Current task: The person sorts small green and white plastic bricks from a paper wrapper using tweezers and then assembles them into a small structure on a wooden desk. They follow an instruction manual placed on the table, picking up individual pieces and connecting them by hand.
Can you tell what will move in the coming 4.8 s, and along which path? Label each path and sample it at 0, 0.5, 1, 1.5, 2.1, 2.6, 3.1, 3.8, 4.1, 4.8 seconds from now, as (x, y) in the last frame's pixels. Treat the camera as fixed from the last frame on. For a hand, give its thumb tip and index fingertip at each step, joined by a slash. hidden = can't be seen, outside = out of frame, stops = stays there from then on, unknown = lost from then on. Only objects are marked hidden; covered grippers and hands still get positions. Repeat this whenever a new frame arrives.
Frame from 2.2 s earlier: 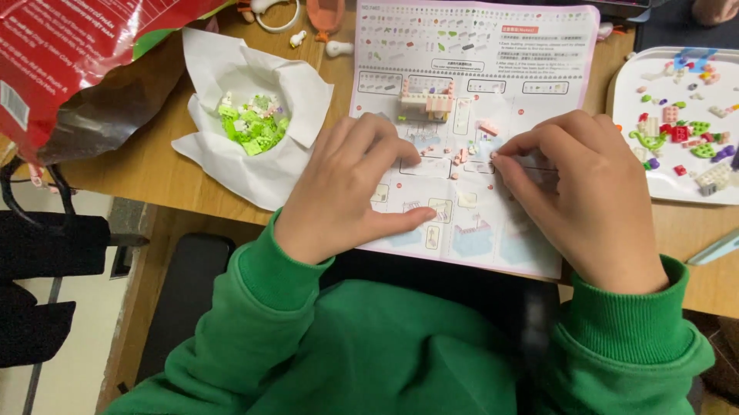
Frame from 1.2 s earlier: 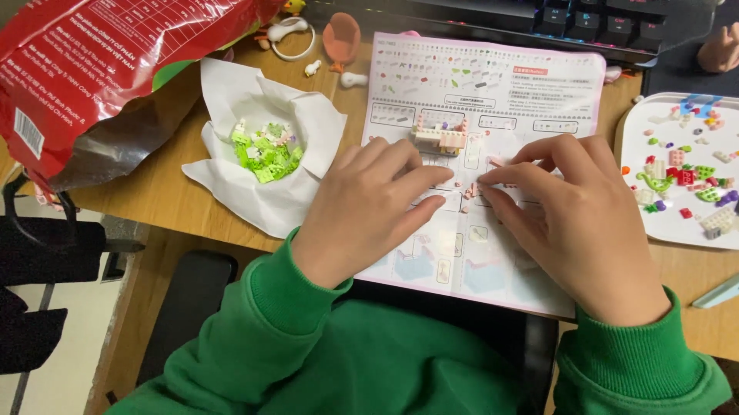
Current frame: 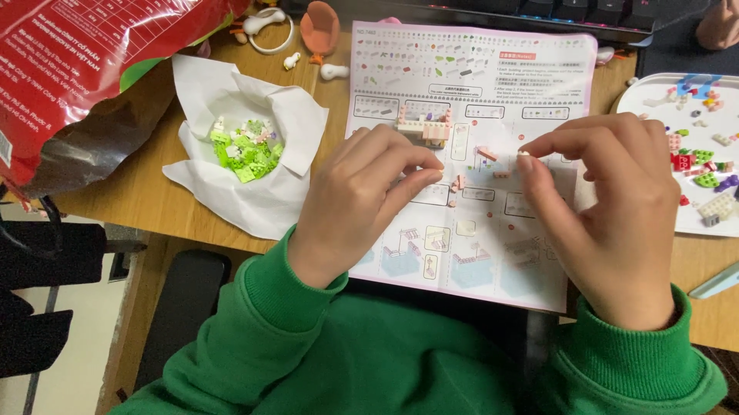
tiny white brick: (523, 153) (458, 206) (489, 195) (498, 196) (498, 190) (507, 196) (493, 184) (482, 189) (482, 187) (476, 186)
tiny pink brick: (442, 172) (450, 191) (439, 171) (466, 184) hidden hidden hidden (478, 192) (479, 189) (473, 188)
left hand: (437, 173)/(431, 164) (441, 192)/(444, 179) (426, 171)/(440, 174) (455, 188)/(459, 171) (468, 180)/(468, 172) (473, 183)/(480, 175) (469, 182)/(472, 171) (470, 179)/(463, 180) (470, 177)/(463, 178) (470, 183)/(457, 186)
right hand: (527, 154)/(536, 157) (468, 208)/(461, 201) (496, 192)/(490, 190) (506, 192)/(491, 197) (504, 187)/(491, 185) (507, 190)/(492, 199) (500, 181)/(487, 186) (493, 186)/(492, 193) (491, 183)/(489, 189) (477, 187)/(474, 183)

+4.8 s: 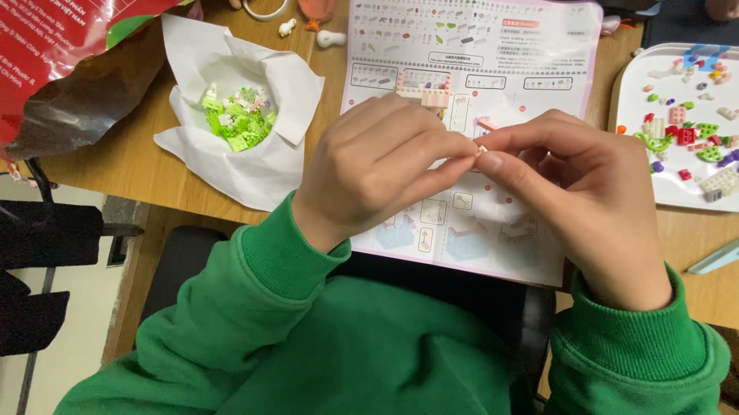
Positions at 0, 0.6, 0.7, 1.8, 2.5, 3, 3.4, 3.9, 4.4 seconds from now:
pink and white brick model: (424, 96) (424, 96) (424, 96) (425, 101) (423, 96) (388, 170) (412, 213) (413, 207) (417, 205)
tiny white brick: (482, 151) (521, 133) (536, 140) (518, 126) stops
left hand: (476, 146)/(462, 149) (414, 119)/(411, 101) (375, 88)/(365, 34) (396, 104)/(404, 70) (395, 104)/(409, 68) (358, 180)/(369, 138) (379, 220)/(386, 202) (387, 211)/(390, 185) (384, 211)/(387, 180)
right hand: (482, 154)/(479, 150) (519, 139)/(526, 134) (532, 145)/(552, 138) (488, 232)/(486, 199) (526, 171)/(503, 157) (516, 166)/(492, 156) (504, 166)/(481, 157) (499, 155)/(486, 135) (464, 163)/(462, 143)

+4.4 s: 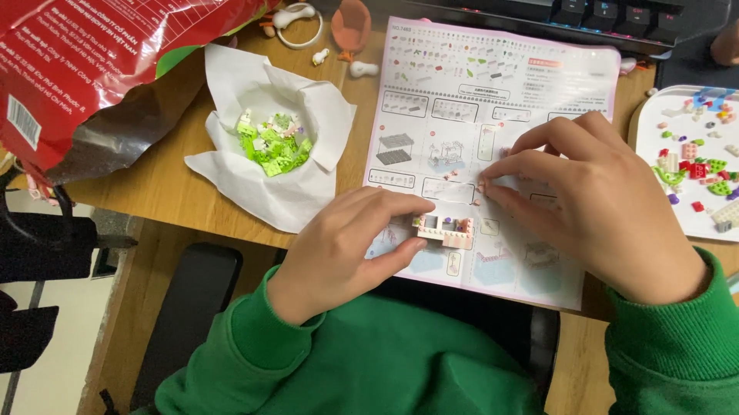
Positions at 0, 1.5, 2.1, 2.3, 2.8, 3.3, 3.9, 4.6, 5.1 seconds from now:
pink and white brick model: (445, 232) (461, 235) (461, 235) (461, 235) (468, 238) (472, 235) (453, 232) (466, 217) (467, 211)
tiny pink brick: (482, 184) (468, 197) (448, 216) (448, 213) (452, 212) (444, 216) hidden hidden hidden
small pink brick plate: hidden hidden hidden hidden hidden hidden (477, 201) (454, 244) (444, 243)
left hand: (421, 240)/(426, 211) (456, 195)/(455, 191) (428, 236)/(437, 219) (429, 242)/(431, 221) (428, 236)/(429, 219) (427, 240)/(427, 216) (423, 247)/(433, 221) (448, 252)/(447, 237) (441, 252)/(445, 238)
right hand: (494, 194)/(492, 175) (471, 199)/(457, 191) (447, 236)/(450, 214) (446, 232)/(451, 213) (441, 225)/(457, 219) (453, 224)/(460, 206) (485, 212)/(488, 203) (463, 246)/(471, 243) (455, 249)/(462, 243)

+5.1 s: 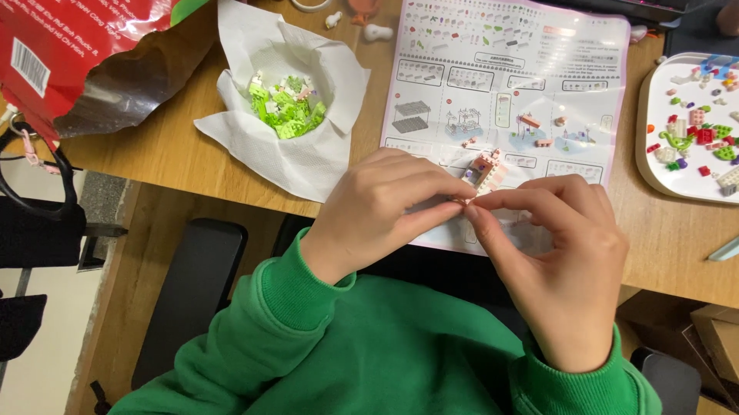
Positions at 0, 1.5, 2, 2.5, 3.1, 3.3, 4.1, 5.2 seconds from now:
small pink brick plate: (465, 202) (485, 207) (482, 203) (476, 200) (467, 199) (468, 198) (466, 199) (472, 201)
left hand: (463, 210)/(468, 195) (477, 202)/(478, 204) (479, 201)/(478, 206) (468, 210)/(480, 188) (460, 206)/(465, 201) (461, 205)/(465, 199) (461, 206)/(462, 201) (465, 210)/(467, 196)
right hand: (476, 208)/(484, 201) (496, 211)/(495, 205) (492, 211)/(494, 202) (493, 208)/(495, 204) (477, 193)/(484, 195) (475, 196)/(481, 192) (473, 200)/(480, 196) (512, 213)/(519, 188)

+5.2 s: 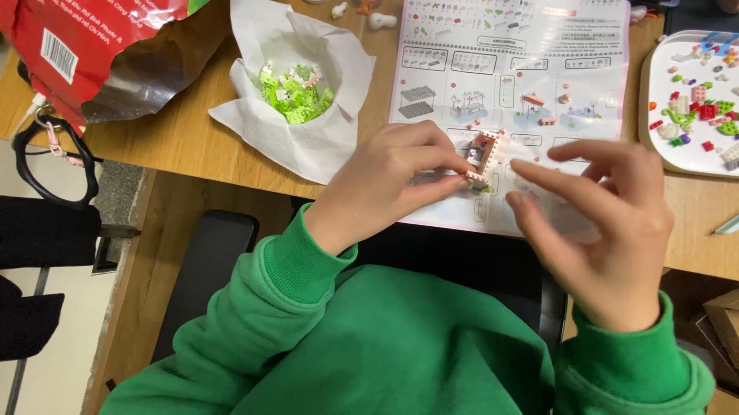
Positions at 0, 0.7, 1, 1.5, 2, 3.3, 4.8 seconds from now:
pink and white brick model: (483, 159) (487, 158) (487, 156) (484, 149) (469, 162) (476, 177) (476, 177)
tiny pale pink brick: hidden hidden hidden hidden (505, 130) (494, 135) (469, 161)
left hand: (466, 185)/(468, 172) (466, 180)/(472, 167) (465, 173)/(475, 163) (492, 181)/(483, 141) (454, 167)/(458, 137) (492, 144)/(493, 143) (460, 163)/(466, 161)
right hand: (512, 187)/(518, 161) (550, 186)/(551, 151) (553, 185)/(551, 157) (550, 180)/(547, 154) (546, 172)/(545, 149) (508, 136)/(510, 132) (475, 159)/(483, 152)

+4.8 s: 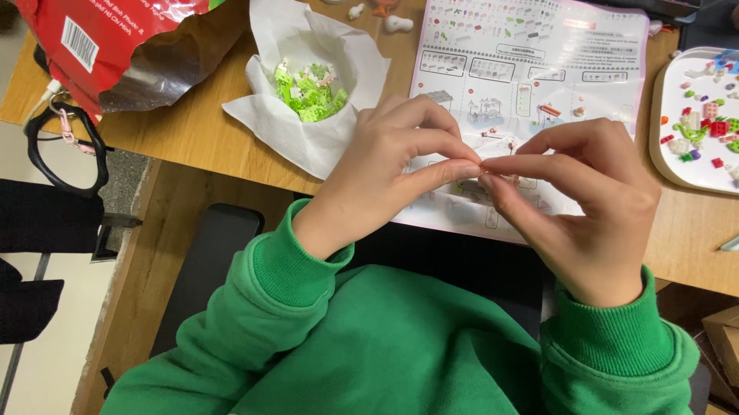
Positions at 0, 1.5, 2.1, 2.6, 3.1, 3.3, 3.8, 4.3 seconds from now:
pink and white brick model: (479, 187) (476, 181) (476, 183) (476, 186) (468, 172) (467, 171) (463, 168) (484, 171)
tiny pale pink brick: (482, 167) (473, 159) (468, 160) (471, 157) (468, 157) (467, 156) (465, 152) hidden
left hand: (473, 169)/(479, 167) (459, 165)/(469, 149) (459, 167)/(453, 159) (461, 171)/(453, 161) (465, 167)/(454, 159) (464, 166)/(454, 158) (461, 164)/(452, 158) (456, 167)/(470, 160)
right hand: (487, 165)/(496, 159) (470, 169)/(492, 169) (465, 169)/(486, 172) (472, 171)/(488, 172) (479, 175)/(478, 163) (479, 172)/(483, 161) (475, 168)/(483, 165) (543, 151)/(532, 137)

